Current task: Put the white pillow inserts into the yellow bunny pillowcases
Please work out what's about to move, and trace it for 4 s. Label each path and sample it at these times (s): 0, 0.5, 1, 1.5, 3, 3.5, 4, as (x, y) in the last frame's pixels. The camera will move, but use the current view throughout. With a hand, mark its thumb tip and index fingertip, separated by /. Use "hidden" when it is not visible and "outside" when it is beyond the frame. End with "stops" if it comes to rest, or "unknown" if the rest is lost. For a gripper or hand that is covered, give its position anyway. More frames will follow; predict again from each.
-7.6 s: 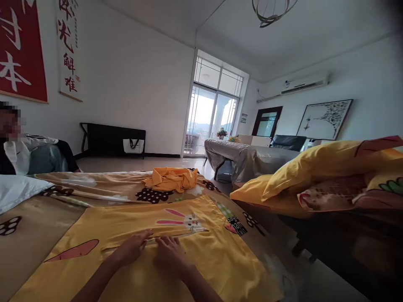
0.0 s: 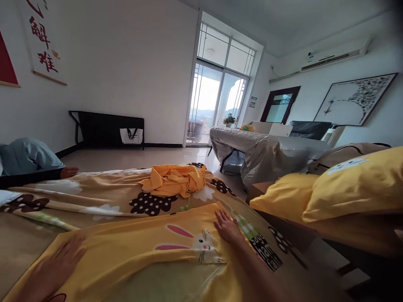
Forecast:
yellow bunny pillowcase: (145, 262) (157, 260) (159, 259) (154, 266) stops
right hand: (217, 223)/(216, 213) (188, 257)/(180, 240) (198, 242)/(189, 234) (190, 254)/(187, 234) (192, 245)/(189, 236) (190, 237)/(188, 225) (169, 241)/(164, 235)

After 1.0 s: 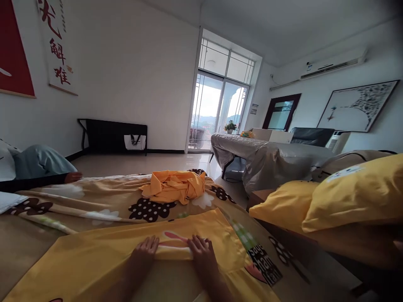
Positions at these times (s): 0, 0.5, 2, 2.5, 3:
yellow bunny pillowcase: (154, 267) (149, 273) stops
left hand: (148, 251)/(157, 240) (168, 266)/(171, 246) (118, 283)/(120, 258) (121, 271)/(124, 250) (138, 258)/(144, 245)
right hand: (194, 250)/(186, 242) (185, 262)/(184, 242) (188, 253)/(185, 243) (187, 245)/(185, 232) (165, 248)/(161, 241)

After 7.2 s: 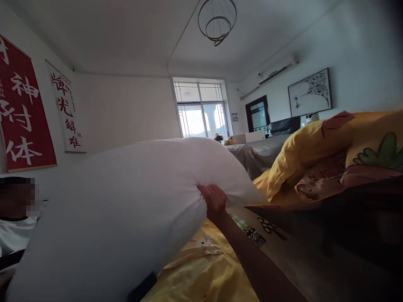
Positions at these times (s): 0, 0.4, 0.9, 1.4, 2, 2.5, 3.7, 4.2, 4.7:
yellow bunny pillowcase: (198, 273) (198, 273) (198, 273) (198, 273) (198, 273) (198, 273) (151, 279) (144, 273) (129, 269)
white pillow insert: (129, 214) (171, 221) (180, 223) (176, 235) (196, 233) (197, 229) hidden (190, 235) (189, 236)
right hand: (200, 195)/(195, 189) (205, 231)/(201, 229) (178, 220)/(169, 184) (163, 211)/(164, 203) outside/(164, 250) outside/(163, 250) unknown

